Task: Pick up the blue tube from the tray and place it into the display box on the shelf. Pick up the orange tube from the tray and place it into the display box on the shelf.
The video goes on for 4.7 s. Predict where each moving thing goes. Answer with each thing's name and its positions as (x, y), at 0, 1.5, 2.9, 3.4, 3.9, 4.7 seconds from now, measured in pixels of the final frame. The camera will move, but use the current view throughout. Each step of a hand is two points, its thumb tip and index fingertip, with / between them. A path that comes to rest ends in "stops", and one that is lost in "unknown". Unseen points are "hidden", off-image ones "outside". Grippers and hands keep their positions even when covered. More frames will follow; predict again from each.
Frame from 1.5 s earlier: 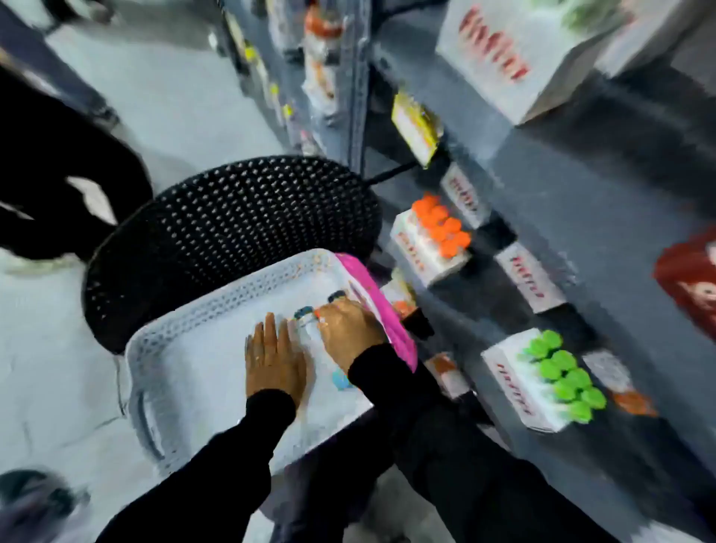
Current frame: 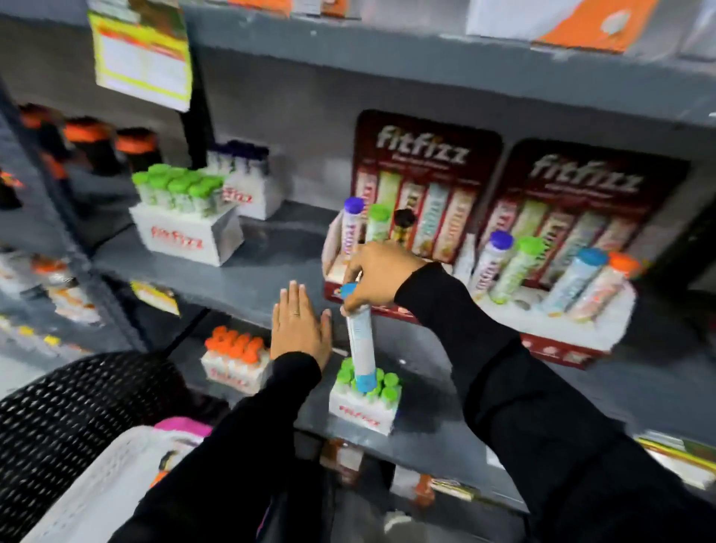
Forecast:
blue-capped fitfizz tube: (359, 339) (427, 247) stops
orange-capped fitfizz tube: hidden hidden hidden (182, 497) (184, 511) (343, 325)
left hand: (326, 312)/(300, 288) (351, 329)/(326, 304) (331, 340)/(307, 323) (151, 530)/(113, 541) outside (306, 328)/(282, 317)
right hand: (339, 305)/(344, 287) (446, 220)/(433, 198) (354, 247)/(345, 239) (163, 471)/(158, 467) (160, 492)/(159, 469) (349, 316)/(343, 312)

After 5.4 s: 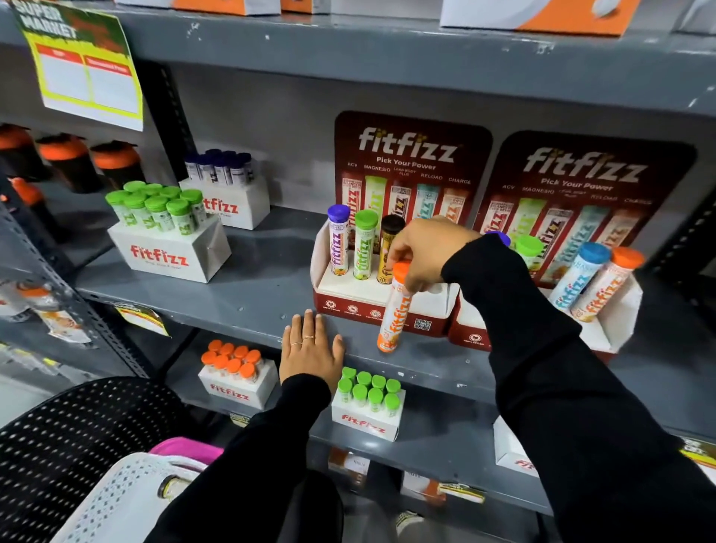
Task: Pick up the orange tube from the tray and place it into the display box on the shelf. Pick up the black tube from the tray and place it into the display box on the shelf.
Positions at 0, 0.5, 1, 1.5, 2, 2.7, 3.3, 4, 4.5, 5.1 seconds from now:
orange-capped fitfizz tube: (395, 308) (426, 262) (445, 249) (444, 250) (448, 249) (435, 274) hidden hidden hidden (460, 253)
black and gold fitfizz tube: (174, 488) (174, 488) (174, 488) (174, 488) (174, 488) (174, 488) (174, 488) (183, 462) (190, 443) (399, 320)
left hand: (338, 332)/(315, 309) (339, 332)/(316, 309) (340, 331)/(316, 308) (339, 332)/(316, 309) (339, 332)/(316, 309) (342, 330)/(315, 309) (182, 523)/(159, 538) outside (182, 511)/(148, 502) (375, 342)/(352, 321)
right hand: (404, 288)/(391, 270) (430, 225)/(436, 212) (456, 221)/(454, 209) (454, 219)/(456, 207) (471, 218)/(468, 212) (436, 228)/(433, 207) (199, 448)/(205, 463) (157, 500)/(153, 484) (176, 438)/(187, 424) (381, 296)/(391, 286)

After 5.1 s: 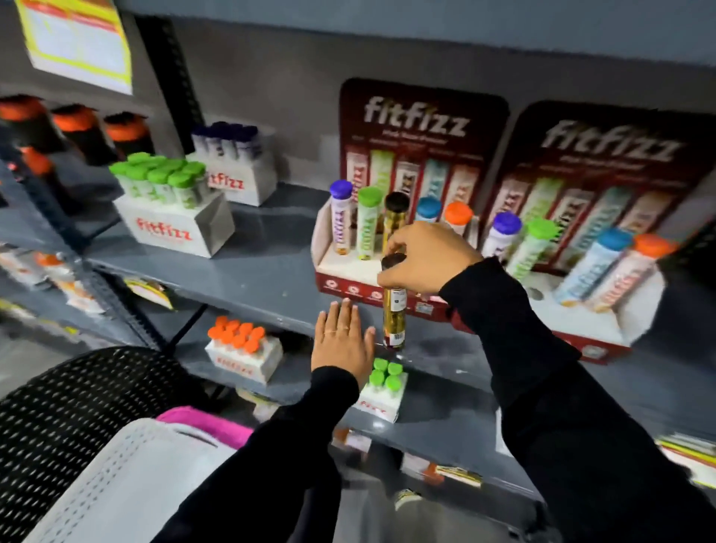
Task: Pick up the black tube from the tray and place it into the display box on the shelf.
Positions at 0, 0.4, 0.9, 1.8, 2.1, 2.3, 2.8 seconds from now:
black and gold fitfizz tube: (394, 302) (425, 299) (467, 301) (566, 257) (562, 260) (557, 261) (560, 253)
right hand: (376, 276)/(388, 267) (414, 257)/(429, 258) (463, 265)/(481, 255) (577, 217)/(592, 212) (574, 227)/(582, 223) (587, 231)/(578, 231) (593, 226)/(587, 211)

